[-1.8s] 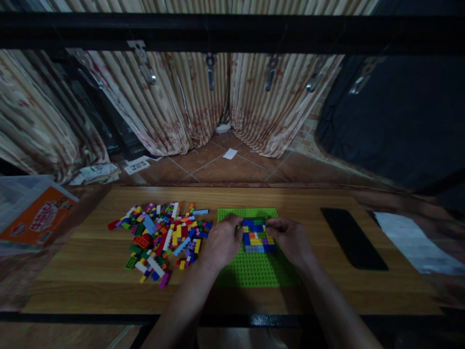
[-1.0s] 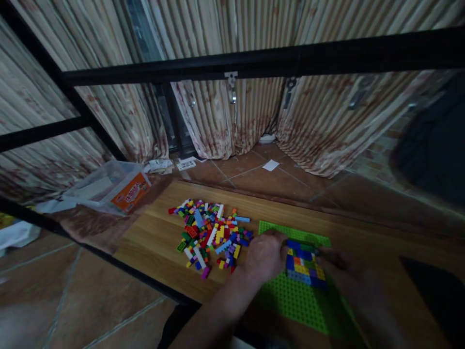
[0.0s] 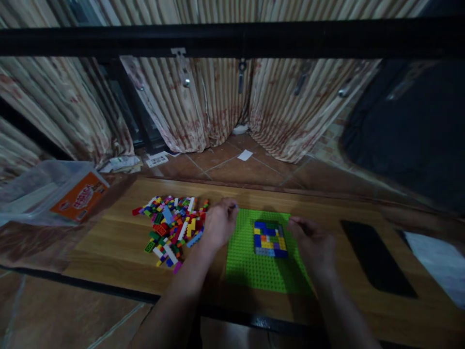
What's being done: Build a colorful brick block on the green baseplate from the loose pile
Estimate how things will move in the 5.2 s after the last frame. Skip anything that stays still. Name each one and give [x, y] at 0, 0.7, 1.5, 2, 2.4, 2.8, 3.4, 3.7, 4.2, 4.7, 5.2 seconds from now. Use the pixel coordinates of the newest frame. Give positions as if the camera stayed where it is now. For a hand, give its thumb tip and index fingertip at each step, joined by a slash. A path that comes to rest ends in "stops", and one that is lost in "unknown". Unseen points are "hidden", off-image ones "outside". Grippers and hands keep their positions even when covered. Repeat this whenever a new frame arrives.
light blue long brick: [235, 207] [270, 225] [280, 228] [280, 229] [279, 229] [281, 232] [281, 232] [281, 232] [281, 232] [281, 232] hidden
white long brick: [191, 204] [191, 204] [191, 204] [191, 204] [191, 204] [191, 204] [191, 204] [192, 203] [194, 202] [257, 218] [277, 221]
left hand: [236, 209]/[239, 207] [266, 224]/[267, 217] [256, 228]/[260, 220] [255, 231]/[261, 221] [255, 232]/[261, 222] [254, 229]/[260, 219] [237, 213]/[241, 205] [201, 201]/[200, 193] [193, 203]/[194, 200] [258, 216]/[259, 210] [263, 220]/[263, 213]
right hand: [289, 221]/[288, 221] [274, 233]/[269, 226] [279, 234]/[278, 225] [277, 237]/[277, 224] [276, 238]/[274, 225] [288, 224]/[283, 224] [278, 222]/[276, 224] [276, 225]/[273, 226] [274, 227]/[271, 227] [285, 219]/[278, 219] [280, 229]/[275, 231]

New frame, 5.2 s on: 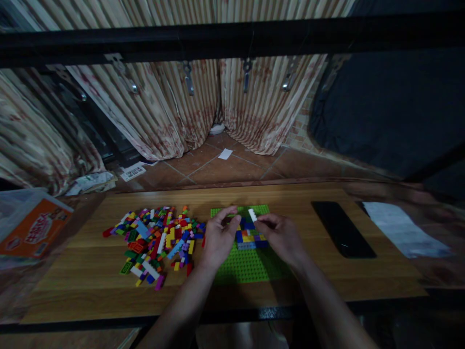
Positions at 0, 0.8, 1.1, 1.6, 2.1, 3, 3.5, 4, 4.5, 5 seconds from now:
white long brick: [253, 215] [259, 225] stops
light blue long brick: [175, 249] [175, 249] [175, 249] [175, 249] [175, 249] [175, 249] [175, 249] [175, 249] [175, 249] [193, 240]
left hand: [239, 217]/[238, 210] [237, 226]/[239, 217] [238, 226]/[239, 217] [238, 227]/[239, 218] [239, 233]/[240, 218] [237, 233]/[241, 218] [237, 231]/[239, 217] [200, 214]/[203, 204] [157, 207]/[159, 202] [160, 212]/[163, 206]
right hand: [256, 223]/[253, 225] [263, 224]/[259, 226] [266, 216]/[265, 229] [262, 217]/[259, 218] [262, 220]/[259, 218] [262, 218]/[261, 219] [261, 218]/[262, 224] [217, 235]/[215, 232] [179, 256]/[171, 249] [191, 244]/[190, 243]

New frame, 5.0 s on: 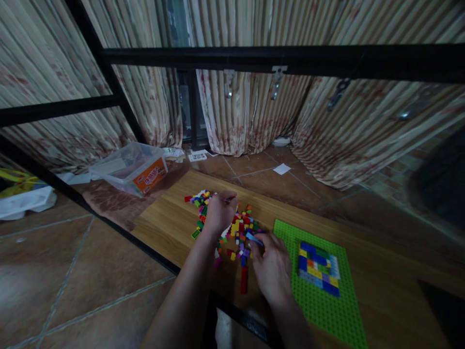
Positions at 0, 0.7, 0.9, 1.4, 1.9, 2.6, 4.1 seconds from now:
light blue long brick: [254, 238] [262, 236] [268, 240] [311, 249] [305, 255] stops
left hand: [236, 199]/[238, 196] [259, 211]/[262, 209] [269, 216]/[272, 213] [297, 238]/[301, 235] [297, 247]/[308, 245] [296, 247]/[307, 242] [303, 253]/[305, 243]
right hand: [254, 242]/[251, 240] [270, 243]/[263, 236] [278, 247]/[270, 242] [322, 256]/[315, 252] [313, 263]/[308, 255] [307, 261]/[304, 251] [304, 265]/[304, 253]

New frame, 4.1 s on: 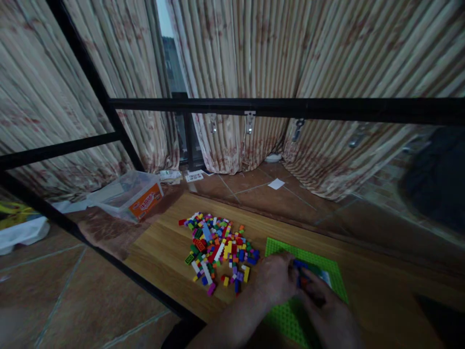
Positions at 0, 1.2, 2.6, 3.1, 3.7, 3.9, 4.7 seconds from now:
dark green brick: hidden hidden [259, 253] [312, 267] [318, 272] [320, 273] [301, 271]
left hand: [295, 273]/[297, 262] [287, 262]/[288, 254] [256, 259]/[260, 248] [298, 267]/[300, 278] [297, 271]/[298, 272] [296, 271]/[298, 272] [289, 271]/[296, 267]
right hand: [298, 286]/[299, 272] [300, 282]/[297, 274] [283, 277]/[281, 262] [316, 278]/[310, 266] [322, 279]/[317, 272] [324, 279]/[323, 272] [300, 274]/[301, 266]

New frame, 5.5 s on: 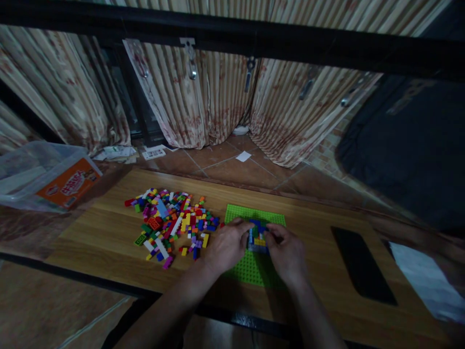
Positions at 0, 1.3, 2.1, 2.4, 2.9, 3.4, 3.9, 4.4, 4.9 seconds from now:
left hand: [246, 234]/[257, 227] [243, 240]/[258, 231] [245, 234]/[252, 220] [250, 234]/[253, 220] [253, 238]/[255, 224] [254, 239]/[258, 228] stops
right hand: [268, 231]/[265, 226] [261, 232]/[257, 230] [286, 224]/[281, 223] [278, 227]/[276, 223] [276, 230]/[274, 222] [274, 230]/[275, 222] [274, 230]/[275, 221] [266, 229]/[274, 221] [262, 233]/[273, 220]

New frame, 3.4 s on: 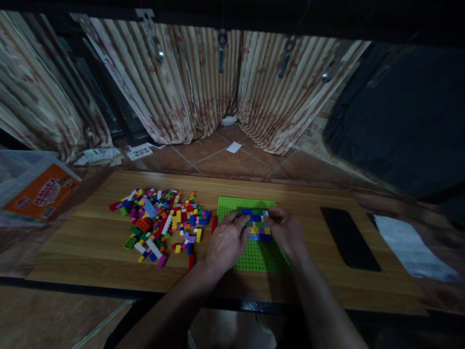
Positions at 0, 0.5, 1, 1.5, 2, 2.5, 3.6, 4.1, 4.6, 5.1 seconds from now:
left hand: [247, 228]/[250, 217] [248, 229]/[251, 218] [248, 232]/[250, 217] [248, 231]/[250, 218] [248, 231]/[250, 218] [247, 231]/[251, 218] [238, 219]/[239, 204] [239, 223]/[242, 211] [239, 227]/[246, 213] [237, 229]/[245, 212]
right hand: [266, 217]/[267, 210] [266, 218]/[267, 208] [258, 218]/[266, 208] [255, 221]/[264, 208] [254, 221]/[265, 208] [254, 221]/[264, 208] [279, 205]/[274, 205] [279, 204]/[277, 204] [276, 204]/[274, 205] [274, 205]/[272, 205]

